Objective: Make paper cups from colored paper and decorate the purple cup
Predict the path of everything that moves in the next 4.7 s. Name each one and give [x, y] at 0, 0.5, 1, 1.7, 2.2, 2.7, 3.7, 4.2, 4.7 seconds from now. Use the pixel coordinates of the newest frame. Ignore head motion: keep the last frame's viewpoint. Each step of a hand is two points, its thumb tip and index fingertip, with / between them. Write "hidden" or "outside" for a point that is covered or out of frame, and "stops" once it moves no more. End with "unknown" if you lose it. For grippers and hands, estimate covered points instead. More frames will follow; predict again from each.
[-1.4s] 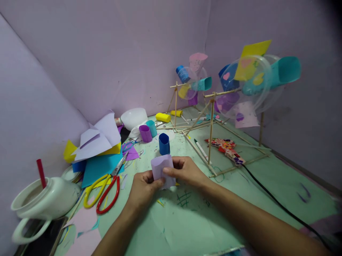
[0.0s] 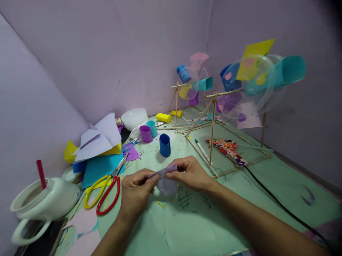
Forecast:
lavender paper cup: [166, 178] [165, 176] [162, 169] [169, 176] [168, 174] [168, 177] [168, 174] [169, 175] [172, 168]
red and yellow scissors: [108, 186] [108, 186] [108, 186] [108, 186] [108, 186] [108, 186] [111, 184] [93, 182] [110, 186]
left hand: [159, 175]/[160, 183] [161, 177]/[159, 174] [172, 185]/[167, 168] [158, 181]/[165, 183] [158, 175]/[160, 184] [158, 178]/[159, 182] [105, 193]/[108, 179] [102, 176]/[98, 178] unknown
right hand: [166, 176]/[165, 176] [165, 178]/[167, 183] [167, 177]/[159, 167] [161, 186]/[159, 170] [160, 178]/[157, 178] [158, 185]/[158, 188] [163, 174]/[162, 174] [164, 173]/[163, 174] [166, 168]/[166, 169]

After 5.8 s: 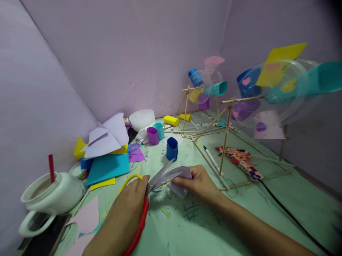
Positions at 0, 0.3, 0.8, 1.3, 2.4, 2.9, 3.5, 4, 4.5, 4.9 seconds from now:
lavender paper cup: [179, 179] [179, 180] [179, 180] [180, 180] [176, 187] [176, 188] [174, 189] [174, 182] [170, 187] [166, 181]
red and yellow scissors: [145, 196] [144, 197] [143, 197] [142, 198] [147, 199] [146, 200] [138, 192] [115, 182] [111, 187] [111, 187]
right hand: [172, 181]/[172, 184] [172, 183]/[172, 185] [172, 183]/[172, 185] [172, 183]/[173, 186] [171, 191]/[173, 194] [170, 191]/[173, 194] [170, 192]/[171, 193] [169, 182]/[169, 182] [167, 203]/[158, 185] [180, 185]/[176, 178]

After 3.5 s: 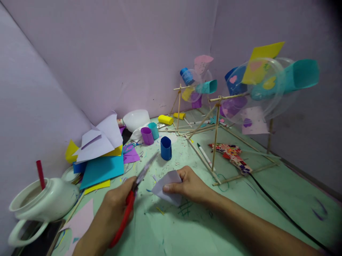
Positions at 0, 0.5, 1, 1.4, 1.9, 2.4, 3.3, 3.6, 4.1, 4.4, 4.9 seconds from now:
lavender paper cup: [168, 187] [168, 181] [163, 186] [159, 180] [159, 180] [162, 175] [160, 187] [160, 185] [165, 189] [163, 180] [149, 173]
red and yellow scissors: [131, 193] [109, 184] [105, 189] stops
left hand: [133, 195]/[140, 187] [109, 178]/[102, 171] [174, 201]/[172, 182] [162, 187]/[163, 175] [160, 185]/[161, 173] [148, 181]/[146, 163] [159, 200]/[161, 173] [163, 196]/[165, 179] [168, 197]/[168, 182] [166, 191]/[163, 177] [163, 181]/[155, 172]
right hand: [163, 191]/[165, 192] [162, 181]/[163, 181] [159, 201]/[151, 184] [171, 183]/[167, 176] [168, 185]/[162, 178] [164, 188]/[158, 189] [166, 199]/[174, 209] [167, 192]/[158, 190] [161, 201]/[157, 180] [162, 192]/[161, 164] [156, 197]/[154, 172]

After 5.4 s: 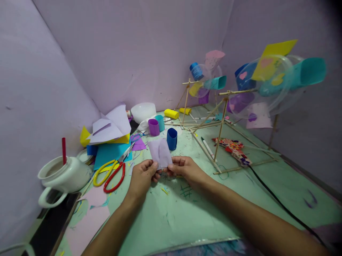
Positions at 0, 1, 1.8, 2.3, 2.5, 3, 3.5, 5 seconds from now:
lavender paper cup: [160, 154] [166, 159] [152, 154] [154, 160] [154, 160] [154, 160] [154, 160] [170, 153]
left hand: [162, 162]/[160, 168] [167, 170]/[162, 184] [157, 163]/[152, 175] [150, 160]/[143, 178] [154, 164]/[146, 181] [165, 176]/[158, 189] [164, 173]/[157, 187] [159, 163]/[158, 165]
right hand: [166, 167]/[162, 166] [165, 170]/[166, 167] [173, 153]/[179, 164] [174, 152]/[174, 160] [169, 161]/[176, 167] [165, 177]/[167, 178] [169, 169]/[173, 175] [167, 157]/[170, 156]

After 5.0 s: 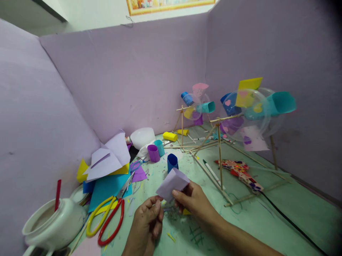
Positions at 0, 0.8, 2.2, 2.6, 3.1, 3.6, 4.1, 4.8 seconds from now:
lavender paper cup: [173, 185] [171, 187] [166, 198] [163, 196] [160, 193] [161, 195] [160, 196] [157, 197]
left hand: [162, 200]/[162, 200] [166, 201]/[161, 206] [158, 199]/[166, 233] [155, 194]/[167, 220] [155, 196]/[161, 210] [160, 199]/[165, 217] [160, 202]/[162, 212] [159, 205]/[157, 205]
right hand: [170, 191]/[173, 188] [166, 199]/[166, 195] [177, 200]/[175, 203] [173, 200]/[173, 202] [175, 199]/[176, 196] [177, 197]/[176, 196] [179, 197]/[175, 204] [240, 170]/[238, 168]

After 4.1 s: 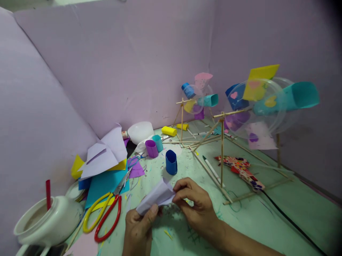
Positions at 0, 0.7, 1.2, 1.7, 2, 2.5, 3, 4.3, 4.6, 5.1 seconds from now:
floral patterned hot glue gun: [239, 169] [239, 169] [234, 163] [245, 157] [265, 180] [230, 205] [204, 209] [207, 209] stops
left hand: [157, 203]/[159, 212] [156, 206]/[153, 205] [155, 207]/[153, 206] [155, 207]/[155, 201] [156, 206]/[155, 201] [157, 209]/[158, 206] [159, 210]/[161, 204] [161, 213]/[162, 204] stops
right hand: [177, 197]/[173, 205] [245, 172]/[243, 169] [235, 169]/[243, 170] [241, 166]/[246, 168] [265, 199]/[269, 199] [233, 222]/[230, 221] [212, 221]/[196, 203] [211, 221]/[198, 210] stops

